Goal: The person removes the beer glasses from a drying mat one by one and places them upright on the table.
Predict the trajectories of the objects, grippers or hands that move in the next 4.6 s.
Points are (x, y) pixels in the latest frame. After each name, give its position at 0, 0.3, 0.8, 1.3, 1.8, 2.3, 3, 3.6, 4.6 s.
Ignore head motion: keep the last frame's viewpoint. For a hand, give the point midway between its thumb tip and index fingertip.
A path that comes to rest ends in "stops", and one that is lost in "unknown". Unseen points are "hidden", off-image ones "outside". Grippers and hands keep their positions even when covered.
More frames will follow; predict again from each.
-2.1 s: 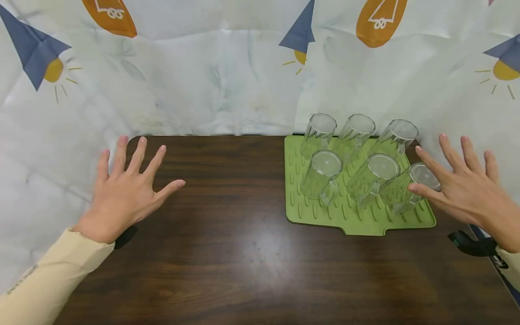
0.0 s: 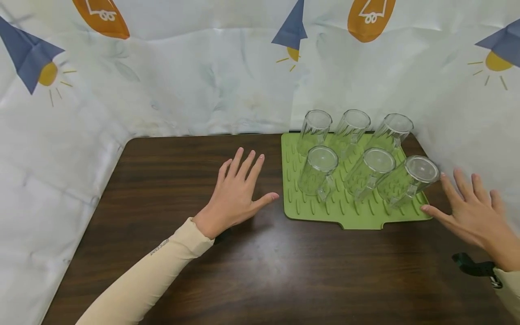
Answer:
left hand: (262, 175) (276, 180) (297, 189) (315, 198) (323, 202) (326, 199) (328, 195) (327, 193) (320, 189)
right hand: (431, 189) (426, 192) (414, 197) (407, 204) (407, 205) unknown

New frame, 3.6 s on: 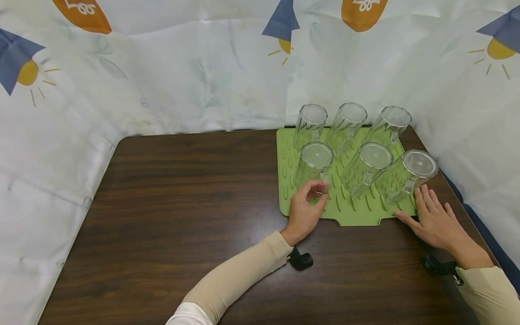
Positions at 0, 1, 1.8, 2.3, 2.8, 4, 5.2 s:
clear glass beer mug: (313, 167) (307, 163) (303, 152) (303, 147) (309, 149) (298, 152) (296, 155)
left hand: (323, 190) (314, 187) (305, 177) (298, 176) (292, 181) (281, 183) (288, 188)

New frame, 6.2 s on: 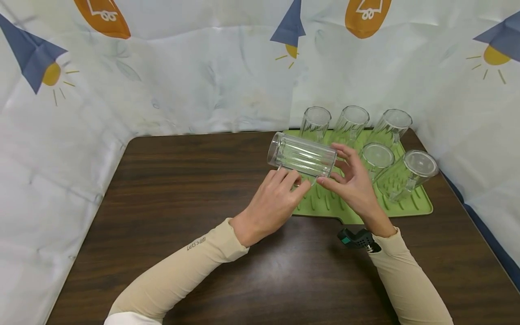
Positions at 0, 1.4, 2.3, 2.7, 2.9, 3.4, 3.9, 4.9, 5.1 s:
clear glass beer mug: (302, 155) (311, 145) (313, 138) (304, 141) (301, 141) (298, 142) (297, 142) (290, 135) (289, 134)
left hand: (294, 187) (272, 164) (258, 156) (259, 159) (262, 164) (266, 164) (269, 164) (260, 160) (259, 159)
right hand: (319, 161) (328, 151) (331, 147) (322, 149) (319, 150) (315, 150) (314, 150) (339, 131) (355, 125)

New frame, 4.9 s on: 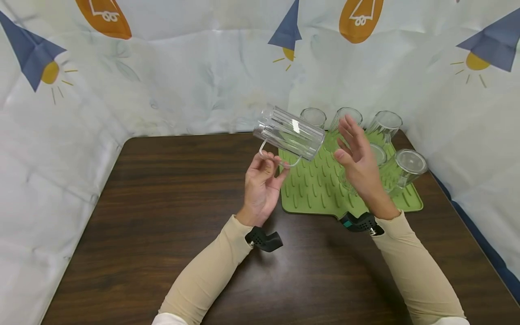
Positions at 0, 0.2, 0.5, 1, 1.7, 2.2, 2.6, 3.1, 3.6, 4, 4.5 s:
clear glass beer mug: (289, 133) (288, 132) (278, 129) (263, 128) (257, 130) (254, 132) (255, 134) (258, 133) stops
left hand: (261, 157) (260, 156) (254, 151) (245, 148) (245, 146) (247, 145) (249, 146) (253, 147) (256, 147) (254, 144) (250, 137)
right hand: (335, 130) (350, 124) (377, 120) (420, 130) (432, 161) (408, 183) (395, 192) stops

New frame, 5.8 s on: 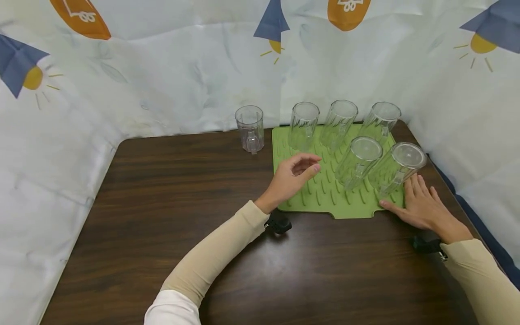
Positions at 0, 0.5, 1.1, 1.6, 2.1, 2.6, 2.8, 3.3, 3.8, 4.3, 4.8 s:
clear glass beer mug: (357, 163) (357, 163) (357, 163) (357, 163) (357, 163) (357, 163) (358, 162) (358, 165) (352, 164) (343, 162) (337, 159)
left hand: (313, 164) (329, 173) (339, 178) (347, 183) (350, 184) (351, 184) (350, 185) (350, 187) (342, 188) (336, 187) (330, 185)

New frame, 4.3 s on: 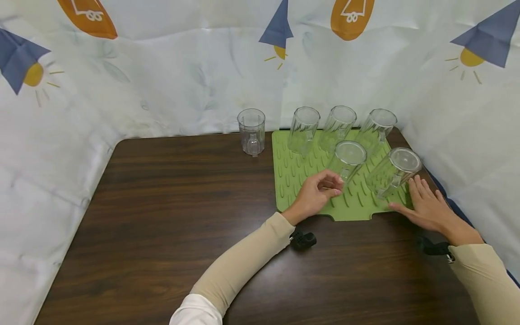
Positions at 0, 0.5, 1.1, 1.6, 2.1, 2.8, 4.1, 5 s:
clear glass beer mug: (344, 165) (337, 162) (336, 160) (335, 157) (328, 155) (319, 152) (317, 155) (315, 159)
left hand: (337, 189) (332, 186) (324, 184) (321, 182) (312, 178) (299, 177) (298, 180) (307, 186)
right hand: (398, 191) (431, 166) (446, 137) (436, 125) (413, 127) (368, 147) (340, 157) (334, 161)

